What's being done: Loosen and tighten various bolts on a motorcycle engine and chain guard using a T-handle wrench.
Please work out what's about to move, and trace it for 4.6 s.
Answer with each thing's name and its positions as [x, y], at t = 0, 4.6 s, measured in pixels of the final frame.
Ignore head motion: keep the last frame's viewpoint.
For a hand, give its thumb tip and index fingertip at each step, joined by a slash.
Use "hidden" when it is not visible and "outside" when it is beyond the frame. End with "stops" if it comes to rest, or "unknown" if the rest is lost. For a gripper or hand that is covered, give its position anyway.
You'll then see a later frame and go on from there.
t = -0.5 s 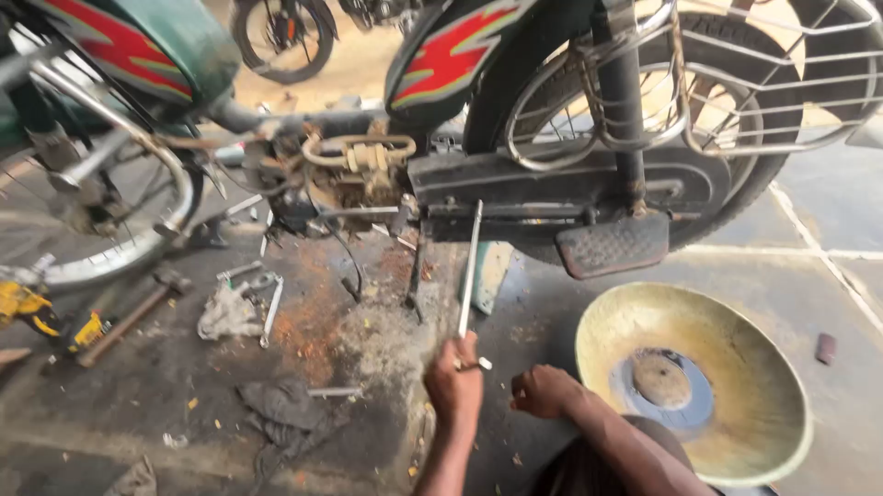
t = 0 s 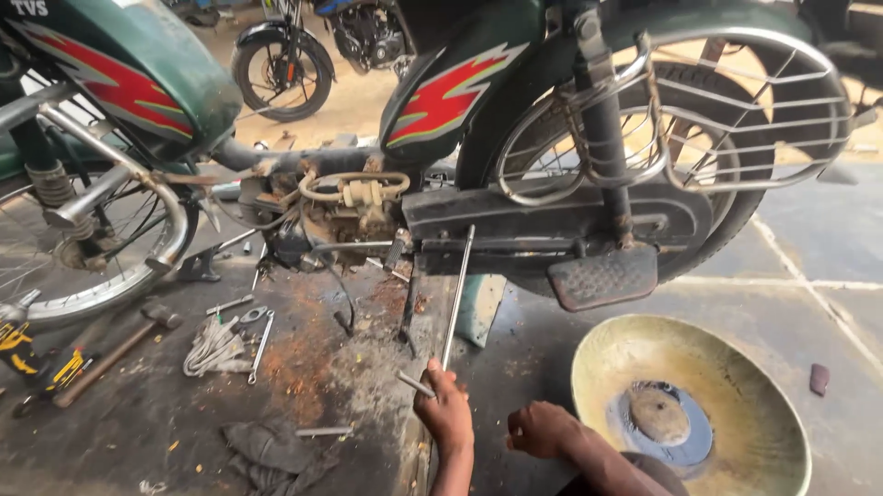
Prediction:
silver T-handle socket wrench: [455, 310] outside

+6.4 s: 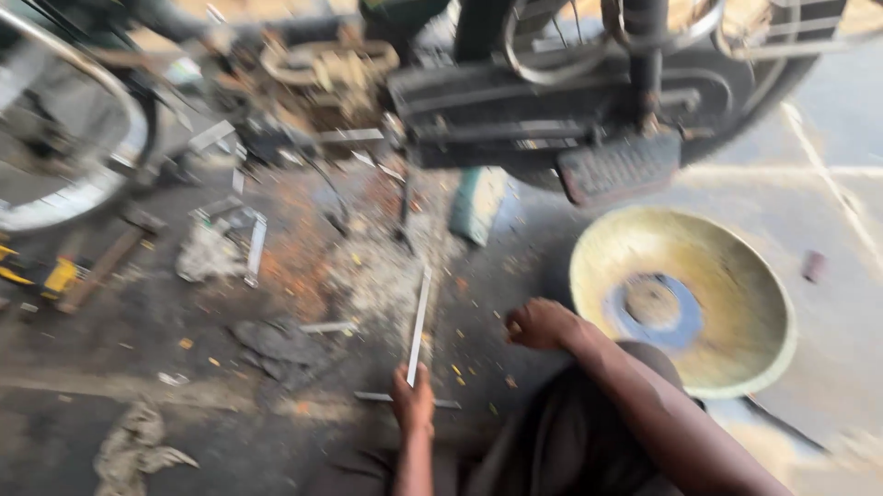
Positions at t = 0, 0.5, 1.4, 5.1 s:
silver T-handle socket wrench: [417, 338] [423, 328] [424, 321] [407, 335]
left hand: [423, 364]/[411, 366] [424, 355]/[409, 353] [430, 337]/[424, 323] [416, 355]/[408, 350]
right hand: [508, 342]/[512, 330] [470, 337]/[472, 327] [482, 282]/[483, 272] unknown

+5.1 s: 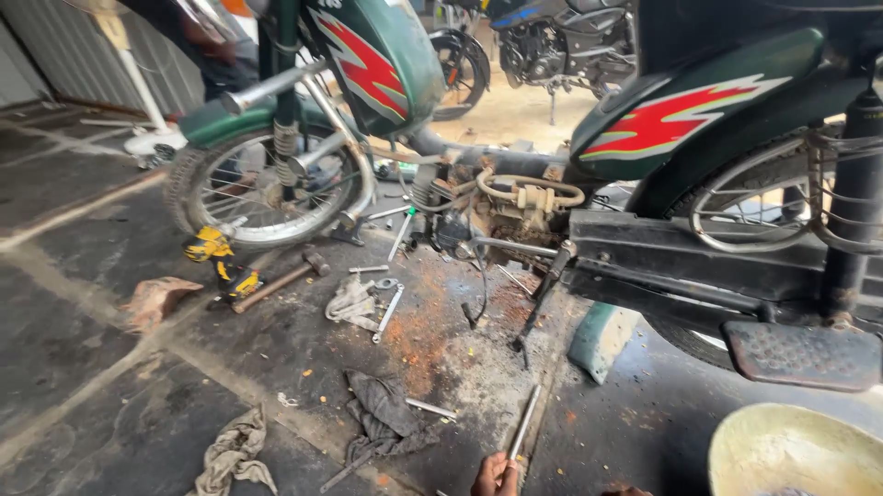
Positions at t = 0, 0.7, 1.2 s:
silver T-handle socket wrench: [521, 430] [505, 493] [505, 493]
left hand: [513, 457]/[504, 448] [198, 356]/[210, 331] [241, 328]/[265, 329]

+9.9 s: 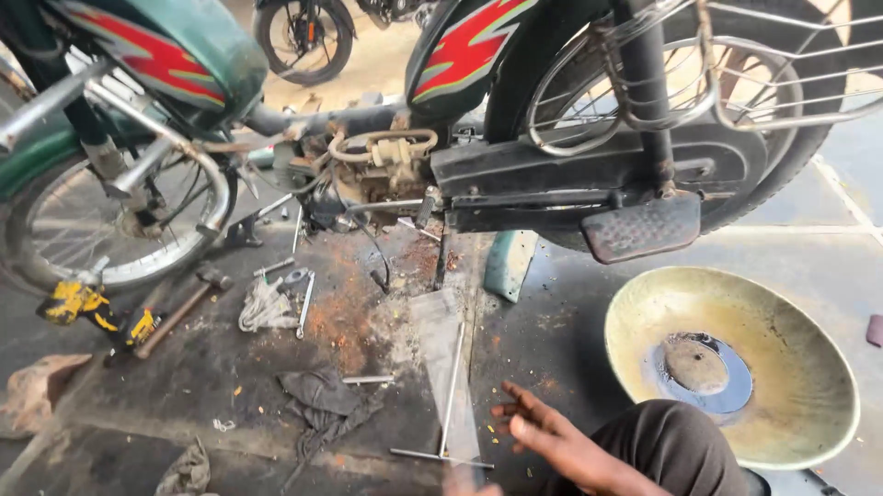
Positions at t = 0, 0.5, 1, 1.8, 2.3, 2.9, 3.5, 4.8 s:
blue-handled T socket wrench: [441, 372] [495, 286] [480, 269] [477, 270] [453, 263] [481, 268] [471, 251] [492, 254]
left hand: [489, 477]/[470, 433] [515, 346]/[485, 312] [494, 324]/[471, 293] [496, 343]/[461, 296] [466, 316]/[448, 282] [513, 309]/[499, 324] [514, 282]/[498, 273] [504, 325]/[485, 316]
right hand: [509, 423]/[496, 387] [497, 261]/[479, 276] [480, 246]/[470, 259] [477, 249]/[464, 262] [482, 260]/[467, 275] [479, 386]/[481, 356] [443, 341]/[438, 328] [536, 308]/[519, 281]

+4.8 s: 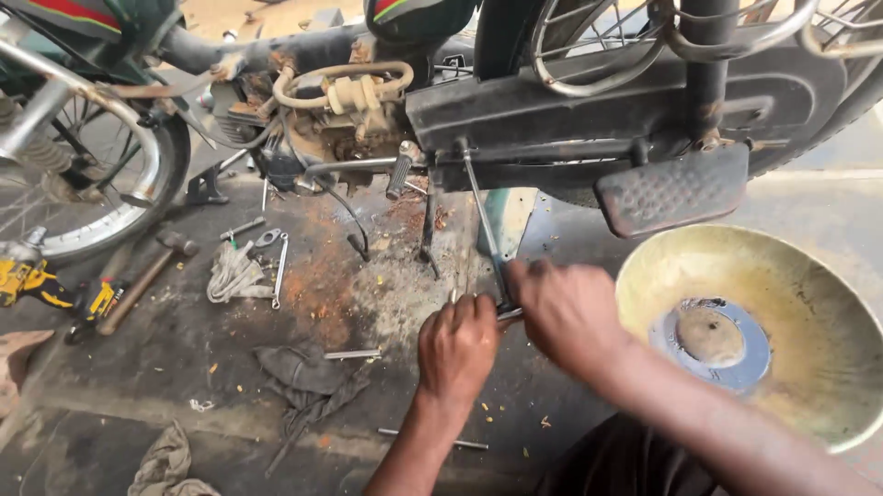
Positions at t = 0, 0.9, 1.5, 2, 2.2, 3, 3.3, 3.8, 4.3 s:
blue-handled T socket wrench: [487, 234] [462, 240] [466, 233] [463, 234] [451, 242] [474, 231] [425, 219] [471, 246] [443, 241]
left hand: [499, 315]/[478, 305] [454, 389]/[385, 351] [457, 319]/[478, 287] [470, 322]/[466, 292] [495, 328]/[455, 292] [496, 354]/[463, 339] [423, 281]/[430, 260] [455, 321]/[459, 297] [440, 303]/[444, 281]
right hand: [537, 304]/[519, 269] [401, 352]/[431, 321] [470, 212]/[452, 250] [465, 220]/[454, 240] [465, 218]/[475, 230] [467, 192]/[452, 207] [498, 186]/[472, 214] [472, 213]/[459, 223] [484, 219]/[467, 238]

